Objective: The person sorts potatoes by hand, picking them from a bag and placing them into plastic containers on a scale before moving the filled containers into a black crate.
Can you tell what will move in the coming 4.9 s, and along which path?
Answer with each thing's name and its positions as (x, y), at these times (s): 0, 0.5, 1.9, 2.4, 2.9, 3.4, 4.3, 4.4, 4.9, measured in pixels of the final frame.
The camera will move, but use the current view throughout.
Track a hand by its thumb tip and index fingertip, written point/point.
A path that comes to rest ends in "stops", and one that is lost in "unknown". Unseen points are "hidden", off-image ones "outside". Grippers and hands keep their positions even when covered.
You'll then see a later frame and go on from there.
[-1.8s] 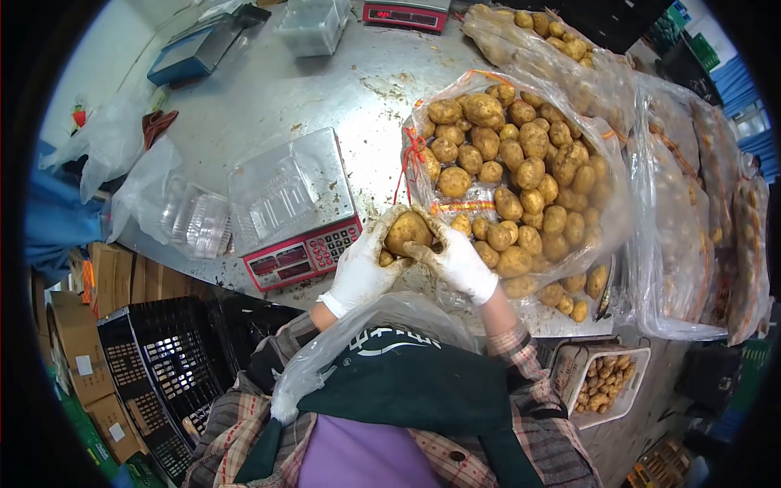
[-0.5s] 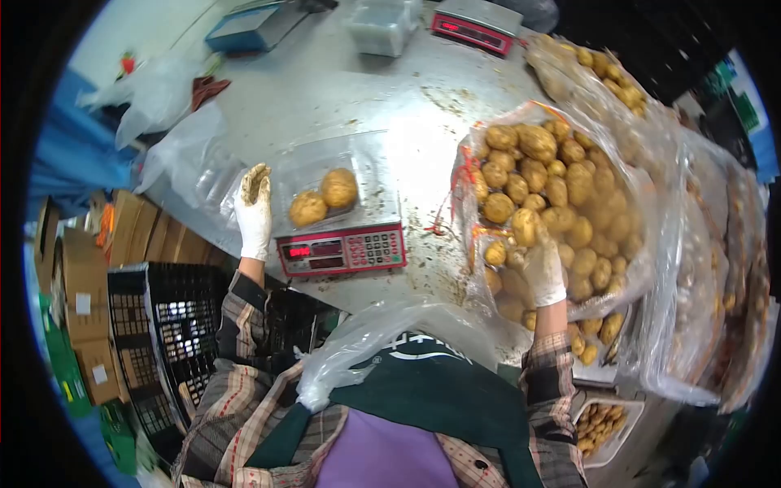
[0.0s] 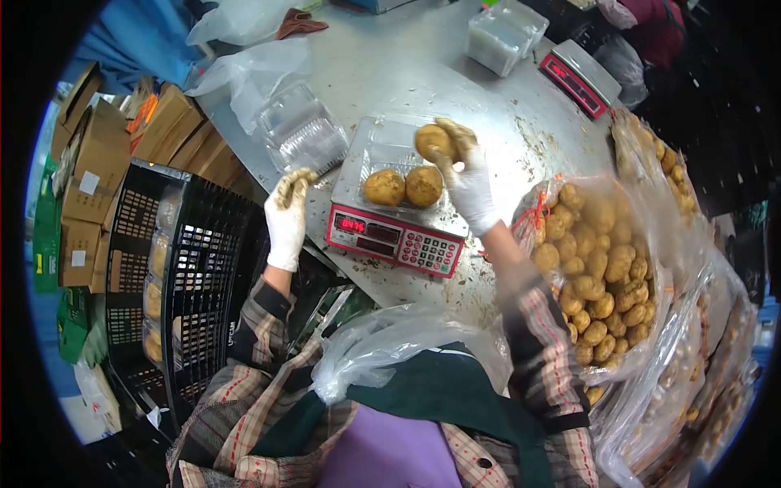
clear plastic clamshell container: (404, 174) (404, 174) (117, 248) (156, 207) hidden hidden hidden hidden hidden
clear plastic clamshell container: hidden hidden hidden hidden (308, 148) (306, 142) (423, 184) stops
large round potato: (423, 185) (423, 185) (119, 286) hidden hidden hidden hidden hidden hidden
oval yellow potato: (384, 188) (384, 188) (98, 257) hidden hidden hidden hidden hidden hidden
small yellow potato: (434, 143) (398, 161) (104, 239) hidden hidden hidden hidden hidden hidden
large oblong potato: hidden hidden hidden hidden hidden (558, 324) (520, 287) (505, 300) (460, 291)
left hand: (304, 181)/(307, 172) (342, 206)/(349, 198) (87, 258)/(93, 242) (150, 216)/(151, 212) (293, 144)/(296, 140) (291, 146)/(292, 145) (507, 295)/(516, 256) (511, 298)/(518, 272) (465, 258)/(478, 264)
right hand: (433, 151)/(441, 121) (451, 131)/(456, 122) (392, 229)/(390, 216) (417, 239)/(412, 232) (471, 274)/(465, 266) (550, 329)/(546, 324) (538, 292)/(525, 281) (525, 286)/(520, 281) (544, 269)/(552, 262)

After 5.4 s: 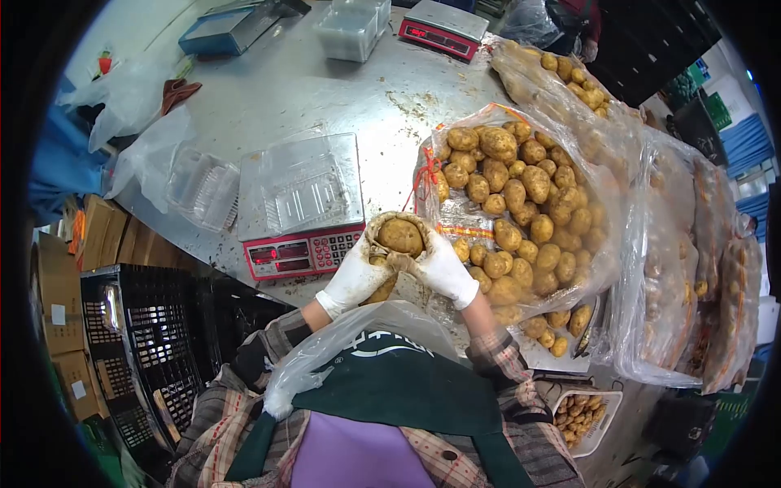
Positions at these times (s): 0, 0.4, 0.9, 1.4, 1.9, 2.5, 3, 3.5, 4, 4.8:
large oblong potato: (381, 283) (371, 268) (370, 261) (371, 263) (352, 249) (281, 199) (284, 199) (287, 200) (281, 208) (275, 213)
round brown potato: (400, 237) (393, 242) (388, 240) (390, 243) (395, 236) (318, 191) stops
oval brown potato: hidden hidden hidden hidden hidden (519, 192) (516, 191) (453, 198) (285, 175) (287, 184)
left hand: (406, 259)/(393, 214) (394, 274)/(389, 224) (399, 264)/(382, 218) (393, 267)/(384, 217) (376, 253)/(373, 212) (293, 182)/(284, 164) (302, 209)/(299, 188) (294, 201)/(291, 182) (278, 203)/(270, 192) (264, 232)/(272, 236)
right hand: (391, 257)/(399, 217) (395, 262)/(406, 239) (403, 247)/(405, 228) (406, 253)/(411, 222) (398, 257)/(387, 211) (348, 208)/(347, 193) (505, 201)/(528, 190) (462, 202)/(451, 188) (293, 188)/(296, 160) (346, 197)/(349, 190)

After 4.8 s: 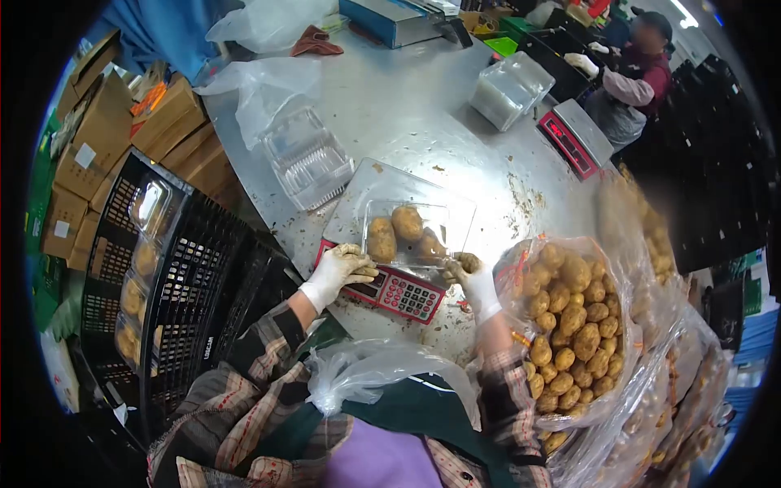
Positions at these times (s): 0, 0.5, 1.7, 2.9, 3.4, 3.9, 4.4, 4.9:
clear plastic clamshell container: (406, 233) (385, 230) hidden hidden hidden hidden hidden hidden
clear plastic clamshell container: hidden hidden hidden (351, 175) (410, 241) stops
large oblong potato: (382, 240) (347, 224) hidden hidden hidden hidden hidden hidden
round brown potato: (430, 248) (402, 247) hidden hidden hidden hidden hidden hidden
oval brown potato: (408, 222) (372, 218) hidden hidden hidden hidden hidden hidden
large oval potato: hidden hidden hidden (544, 347) (449, 332) (420, 334) (415, 335) (394, 309)
left hand: (363, 252)/(366, 258) (327, 237)/(330, 235) (244, 227)/(262, 211) (344, 193)/(343, 191) (450, 328)/(456, 299) (438, 316)/(442, 313) (433, 313)/(439, 312) (403, 283)/(420, 279)
right hand: (450, 263)/(453, 257) (423, 270)/(425, 265) (469, 309)/(461, 303) (536, 351)/(548, 338) (468, 350)/(464, 327) (560, 382)/(554, 376) (525, 368)/(538, 354) (513, 350)/(525, 342)

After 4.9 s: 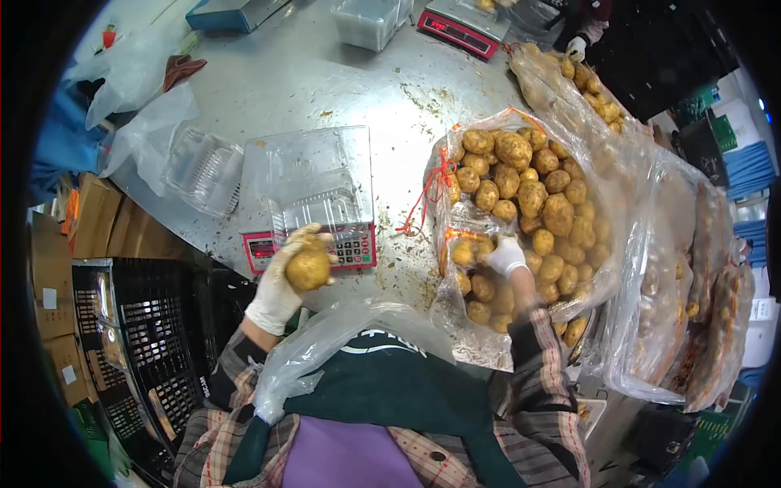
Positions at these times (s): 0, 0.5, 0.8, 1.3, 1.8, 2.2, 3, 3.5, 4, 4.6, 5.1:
large oval potato: (307, 267) (276, 216) (292, 203) (294, 204) (297, 205) (296, 204) (299, 191) stops
small pale yellow potato: hidden (343, 192) (325, 183) (328, 189) stops
small brown potato: hidden (370, 228) (318, 212) hidden hidden hidden (348, 210) stops
medium yellow potato: hidden (360, 187) (347, 193) (330, 201) (330, 197) (335, 202) hidden hidden hidden hidden hidden
oblong brown potato: hidden hidden hidden hidden hidden hidden (498, 292) (426, 217) (312, 218) stops
left hand: (294, 238)/(317, 226) (288, 216)/(269, 182) (302, 224)/(297, 183) (305, 223)/(294, 180) (307, 224)/(282, 181) (304, 224)/(281, 181) (296, 211)/(304, 166) (221, 240)/(212, 220) (226, 258)/(224, 245) (253, 243)/(268, 237) (281, 242)/(279, 242)
right hand: (478, 254)/(488, 241) (364, 176)/(343, 178) (317, 226)/(313, 197) (320, 218)/(328, 177) (316, 222)/(327, 174) (320, 227)/(336, 180) (488, 300)/(501, 278) (433, 209)/(426, 199) (364, 179)/(363, 170) (355, 150)/(358, 134) (364, 218)/(366, 214)

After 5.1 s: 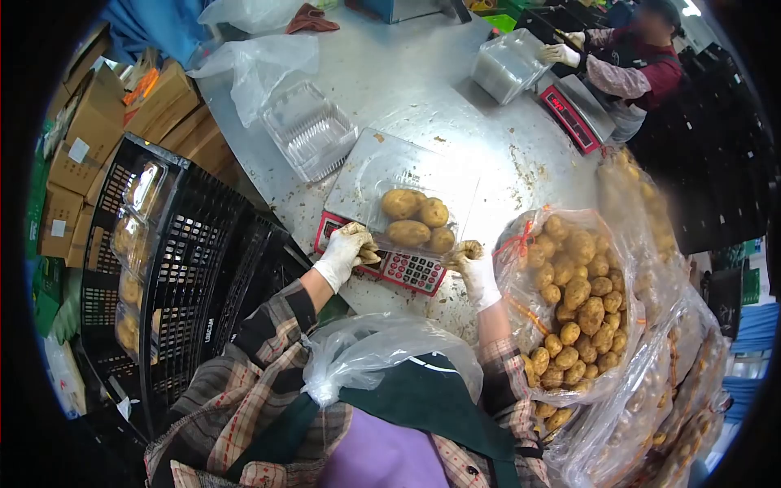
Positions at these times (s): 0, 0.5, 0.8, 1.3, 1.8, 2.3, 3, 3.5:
clear plastic clamshell container: (415, 220) (332, 233) (287, 237) (92, 291) hidden hidden hidden hidden
clear plastic clamshell container: hidden hidden hidden hidden hidden (330, 146) (407, 190) (468, 236)
large oval potato: (400, 204) (304, 204) (253, 215) (84, 284) hidden hidden hidden hidden
small pale yellow potato: (433, 212) (348, 199) (291, 206) hidden hidden hidden hidden hidden
small brown potato: (442, 240) (379, 248) (316, 256) hidden hidden hidden hidden hidden
oblong brown potato: (409, 232) (326, 270) (281, 282) (107, 309) hidden hidden hidden hidden
large yellow potato: hidden hidden hidden hidden hidden hidden (544, 360) (530, 335)
left hand: (369, 238)/(367, 238) (315, 208)/(358, 200) (247, 222)/(291, 205) (73, 287)/(83, 275) (87, 258)/(103, 238) (325, 151)/(320, 155) (375, 198)/(376, 194) (487, 336)/(515, 299)
right hand: (452, 254)/(455, 251) (388, 287)/(385, 283) (363, 286)/(352, 277) (421, 269)/(421, 250) (435, 275)/(435, 259) (493, 337)/(496, 329) (514, 366)/(537, 351) (549, 348)/(538, 318)

